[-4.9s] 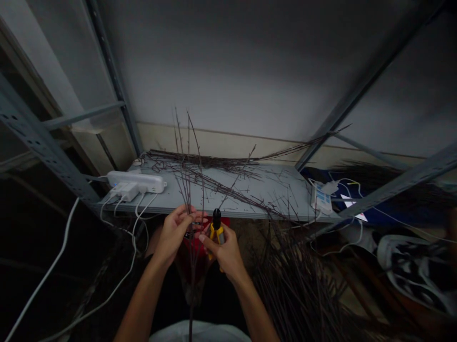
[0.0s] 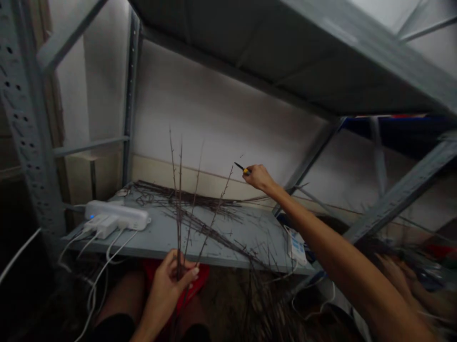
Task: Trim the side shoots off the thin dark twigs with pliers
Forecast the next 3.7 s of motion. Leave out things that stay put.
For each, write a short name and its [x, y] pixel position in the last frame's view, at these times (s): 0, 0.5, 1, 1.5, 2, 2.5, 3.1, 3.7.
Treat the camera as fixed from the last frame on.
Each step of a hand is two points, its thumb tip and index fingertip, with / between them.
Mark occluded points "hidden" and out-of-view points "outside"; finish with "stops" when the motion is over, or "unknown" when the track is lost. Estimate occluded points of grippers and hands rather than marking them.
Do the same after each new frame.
yellow and black pliers: [245, 170] [205, 279] [220, 295] [222, 284] [220, 265] [212, 271] [210, 279] [222, 259]
thin dark branching twig: [182, 252] [182, 247] [205, 270] [210, 250] [206, 243] [200, 245] [195, 251] [198, 246]
left hand: [196, 272]/[186, 272] [188, 252]/[186, 242] [138, 330]/[146, 310] [209, 259]/[206, 253] [200, 240]/[196, 240] [199, 251]/[187, 251] [198, 254]/[197, 247] [202, 261]/[202, 256]
right hand: [244, 177]/[246, 179] [190, 277]/[194, 281] [205, 286]/[206, 285] [206, 276]/[209, 272] [207, 258]/[207, 255] [197, 266]/[200, 262] [194, 273]/[198, 268] [202, 278]/[217, 257]

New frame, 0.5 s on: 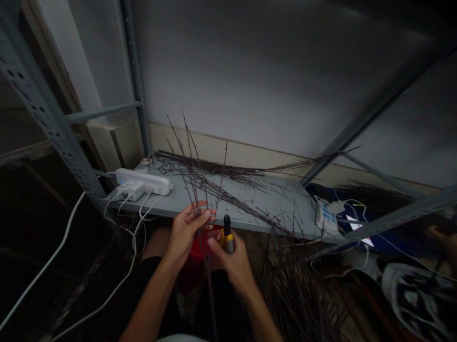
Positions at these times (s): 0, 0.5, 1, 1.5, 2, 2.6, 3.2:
yellow and black pliers: [228, 237] [243, 251] [246, 244] [243, 227] [235, 232] [232, 238] [244, 221]
thin dark branching twig: [202, 209] [227, 230] [232, 213] [227, 206] [221, 208] [216, 213] [219, 209]
left hand: [209, 213]/[207, 204] [173, 267]/[178, 254] [231, 221]/[227, 215] [220, 203]/[216, 203] [220, 213]/[207, 213] [219, 216]/[217, 210] [224, 222]/[224, 218]
right hand: [213, 236]/[217, 238] [228, 243]/[229, 242] [228, 235]/[232, 232] [229, 220]/[229, 217] [219, 227]/[222, 223] [216, 233]/[220, 228] [224, 237]/[239, 220]

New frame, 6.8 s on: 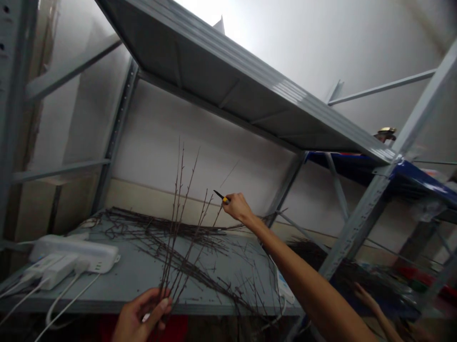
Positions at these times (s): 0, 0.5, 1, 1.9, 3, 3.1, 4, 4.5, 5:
yellow and black pliers: [225, 199] [210, 233] [182, 341] outside hidden hidden [211, 289] [227, 256] [224, 250]
thin dark branching twig: [169, 280] [156, 281] [170, 291] [172, 296] [174, 298] [177, 301] [188, 307] [188, 290] [196, 281]
left hand: [171, 302]/[169, 297] [160, 296]/[160, 292] [175, 298]/[172, 292] [178, 300]/[176, 292] [186, 281]/[162, 285] [189, 288]/[166, 290] [203, 308]/[176, 300] [203, 298]/[180, 298] [209, 277]/[205, 270]
right hand: [224, 204]/[224, 205] [199, 235]/[203, 241] [165, 339]/[163, 339] outside unknown

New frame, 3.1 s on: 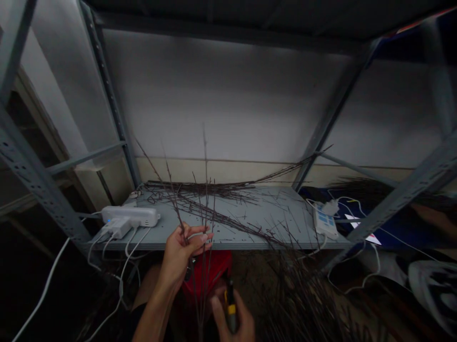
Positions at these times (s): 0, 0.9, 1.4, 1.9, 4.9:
yellow and black pliers: hidden [231, 234] [240, 205] [234, 200] [274, 109]
thin dark branching twig: [199, 244] [202, 249] [202, 236] [207, 229] hidden
left hand: [207, 235]/[189, 237] [215, 251]/[192, 245] [216, 243]/[198, 242] [219, 225]/[218, 219] unknown

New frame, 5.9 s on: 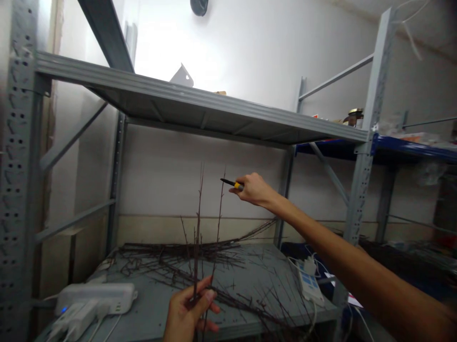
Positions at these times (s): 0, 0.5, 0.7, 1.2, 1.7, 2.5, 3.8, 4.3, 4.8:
yellow and black pliers: [236, 185] outside outside outside outside outside outside outside outside
thin dark branching twig: [199, 285] [183, 296] [198, 306] [230, 315] [217, 341] outside [199, 318] [200, 296] [197, 283]
left hand: [214, 289]/[212, 279] [195, 292]/[198, 285] [208, 313]/[212, 300] [240, 323]/[241, 310] outside outside [198, 302]/[194, 297] [200, 275]/[197, 272] [195, 262]/[192, 253]
right hand: [230, 191]/[235, 192] [231, 322]/[230, 327] unknown

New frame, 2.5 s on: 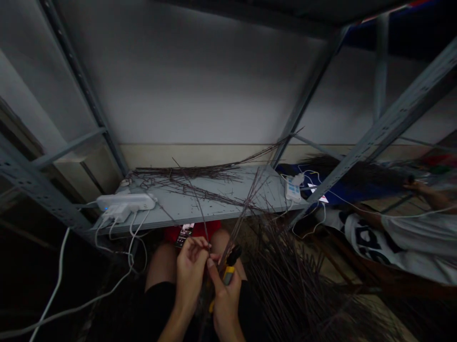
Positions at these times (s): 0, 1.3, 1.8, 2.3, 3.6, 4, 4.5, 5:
yellow and black pliers: [228, 269] [225, 247] [226, 244] [231, 235] [228, 168] [234, 149] [236, 148] [242, 150]
thin dark branching twig: [209, 245] [207, 212] [207, 200] [203, 192] [204, 182] [210, 185] [210, 173] [211, 166]
left hand: [208, 247]/[204, 247] [205, 204]/[202, 201] [205, 187]/[203, 185] [200, 178]/[196, 171] [207, 176]/[205, 173] [215, 185]/[211, 182] [214, 162]/[216, 166] [219, 164]/[220, 166]
right hand: [212, 262]/[212, 258] [210, 246]/[214, 246] [211, 242]/[213, 245] [220, 227]/[226, 224] [227, 168]/[225, 168] [217, 154]/[221, 156] [226, 155]/[231, 141] [250, 150]/[247, 149]

